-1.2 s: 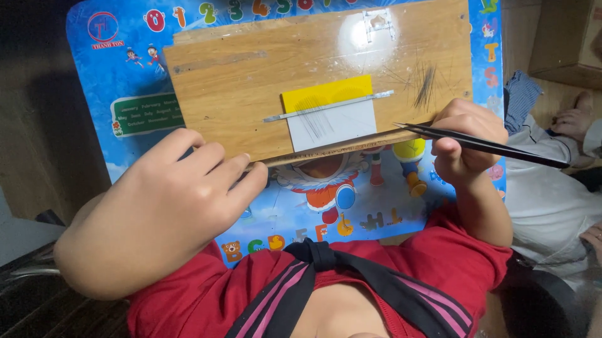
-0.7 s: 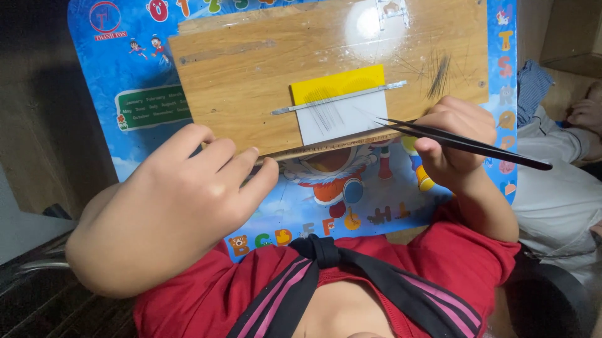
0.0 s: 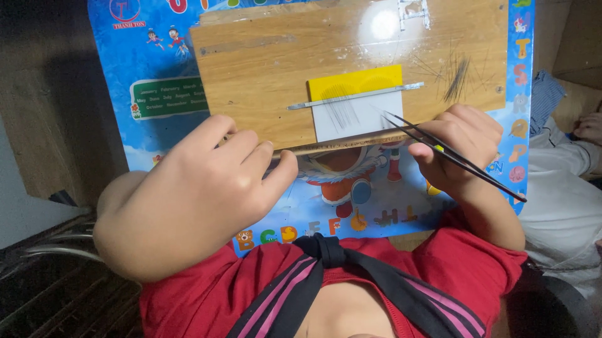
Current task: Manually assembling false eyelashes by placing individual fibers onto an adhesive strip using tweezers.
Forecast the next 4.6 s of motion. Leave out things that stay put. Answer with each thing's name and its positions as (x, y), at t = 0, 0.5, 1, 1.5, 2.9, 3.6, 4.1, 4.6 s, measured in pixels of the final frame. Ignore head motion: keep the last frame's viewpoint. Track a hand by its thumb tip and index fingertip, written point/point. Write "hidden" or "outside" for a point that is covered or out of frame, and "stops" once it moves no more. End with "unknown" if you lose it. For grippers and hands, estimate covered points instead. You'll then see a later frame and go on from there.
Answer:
black tweezers: (455, 157) (458, 155) (464, 153) (490, 149) (464, 171) (491, 153) stops
single black eyelash fiber: (377, 109) (377, 109) (382, 103) (390, 108) stops
left hand: (260, 155)/(260, 165) (251, 157)/(264, 157) (251, 153)/(272, 153) (251, 154)/(277, 152) (262, 154)/(286, 147) stops
right hand: (413, 150)/(419, 133) (421, 144)/(430, 133) (426, 135)/(428, 135) (452, 128)/(438, 130) (428, 160)/(425, 145) (455, 144)/(443, 137) stops

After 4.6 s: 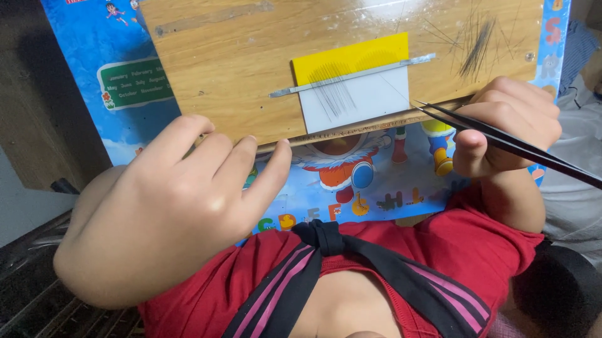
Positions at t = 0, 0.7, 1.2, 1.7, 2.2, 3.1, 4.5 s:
black tweezers: (510, 144) (509, 140) (503, 135) (504, 136) (517, 120) outside (467, 162)
single black eyelash fiber: (395, 89) (395, 89) (399, 86) (399, 86) (415, 84) hidden (348, 106)
left hand: (245, 155)/(269, 148) (245, 149)/(269, 145) (247, 150)/(275, 141) (250, 156)/(271, 144) (248, 156)/(267, 149) (244, 223)/(279, 203) (267, 173)/(318, 149)
right hand: (469, 134)/(457, 119) (478, 134)/(460, 118) (471, 131)/(456, 115) (471, 131)/(458, 116) (496, 112)/(466, 112) outside/(482, 34) (422, 121)/(417, 140)

